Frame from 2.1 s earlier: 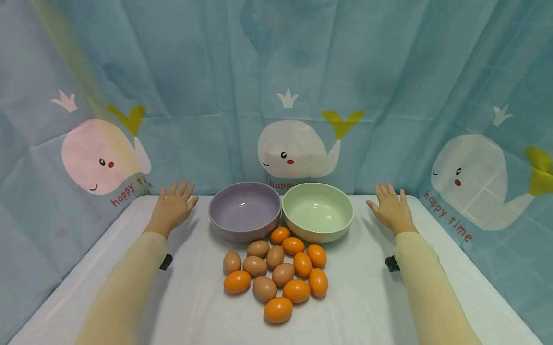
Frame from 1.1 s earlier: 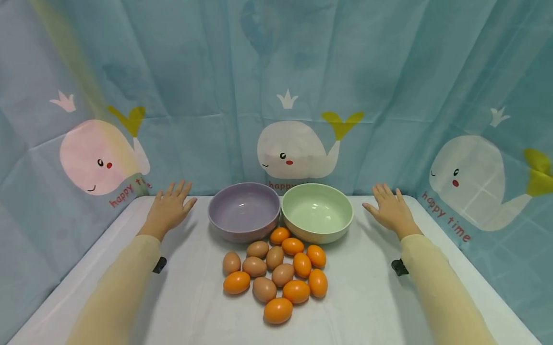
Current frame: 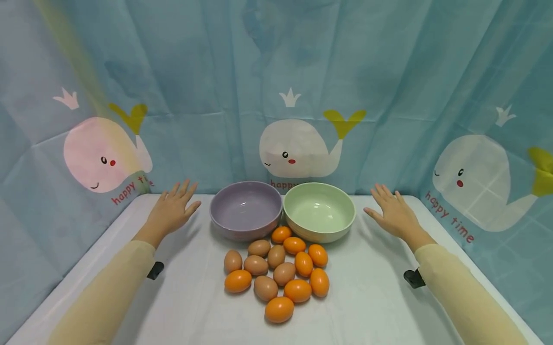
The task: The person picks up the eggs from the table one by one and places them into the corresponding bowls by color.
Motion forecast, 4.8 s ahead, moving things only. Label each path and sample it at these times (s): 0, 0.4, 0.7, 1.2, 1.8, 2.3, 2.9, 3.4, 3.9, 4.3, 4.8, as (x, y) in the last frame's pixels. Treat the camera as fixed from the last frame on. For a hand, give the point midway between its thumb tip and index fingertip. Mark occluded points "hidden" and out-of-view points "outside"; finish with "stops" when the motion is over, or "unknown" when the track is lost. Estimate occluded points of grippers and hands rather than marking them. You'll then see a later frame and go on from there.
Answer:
right hand: (365, 200) (359, 205) (356, 209) (354, 216) (349, 222) (345, 227) (340, 234) (334, 238) (333, 241) (330, 245) (323, 251)

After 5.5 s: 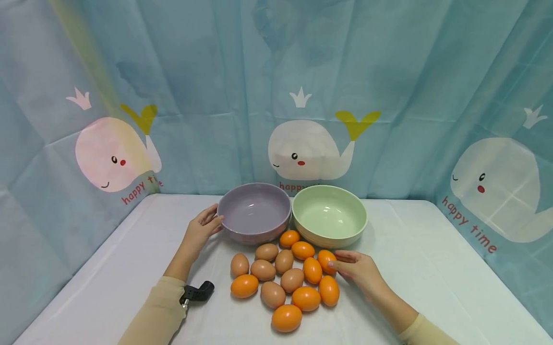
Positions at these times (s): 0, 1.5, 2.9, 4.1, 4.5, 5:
orange egg: (327, 262) (328, 261) (329, 242) (322, 214) (316, 213) (315, 213)
right hand: (327, 260) (325, 259) (325, 238) (319, 211) (313, 209) (311, 210)

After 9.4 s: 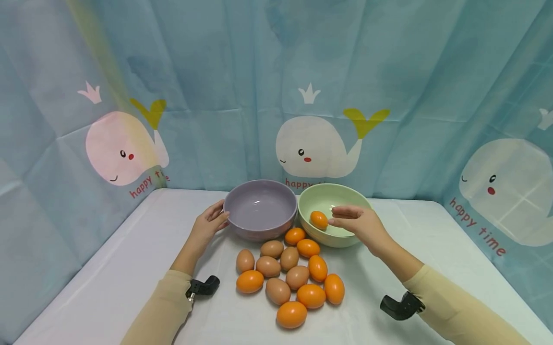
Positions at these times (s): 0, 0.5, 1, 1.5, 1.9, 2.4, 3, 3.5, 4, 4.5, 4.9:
right hand: (325, 216) (332, 231) (338, 249) (337, 264) (334, 275) (332, 280) (330, 283) (329, 286) (328, 287) (329, 286) (330, 281)

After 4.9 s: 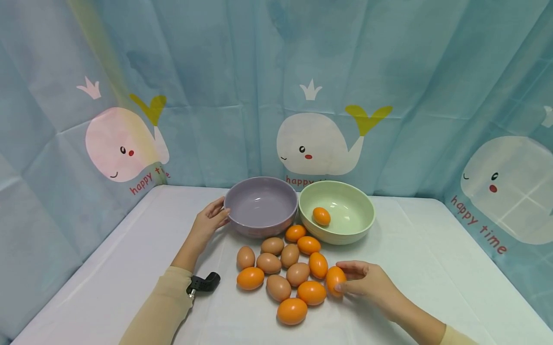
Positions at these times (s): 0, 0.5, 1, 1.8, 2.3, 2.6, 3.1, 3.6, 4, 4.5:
orange egg: (336, 282) (335, 263) (335, 242) (329, 220) (330, 211) (329, 207) (330, 202) stops
right hand: (331, 279) (330, 259) (329, 238) (324, 214) (324, 205) (324, 202) (325, 199) stops

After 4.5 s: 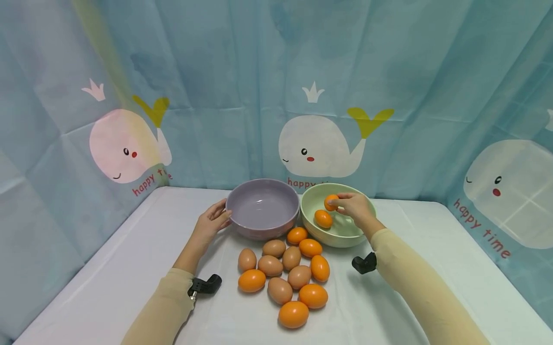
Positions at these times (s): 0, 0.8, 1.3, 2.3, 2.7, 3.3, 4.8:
right hand: (329, 199) (326, 203) (325, 205) (324, 207) (324, 209) (323, 208) (321, 227)

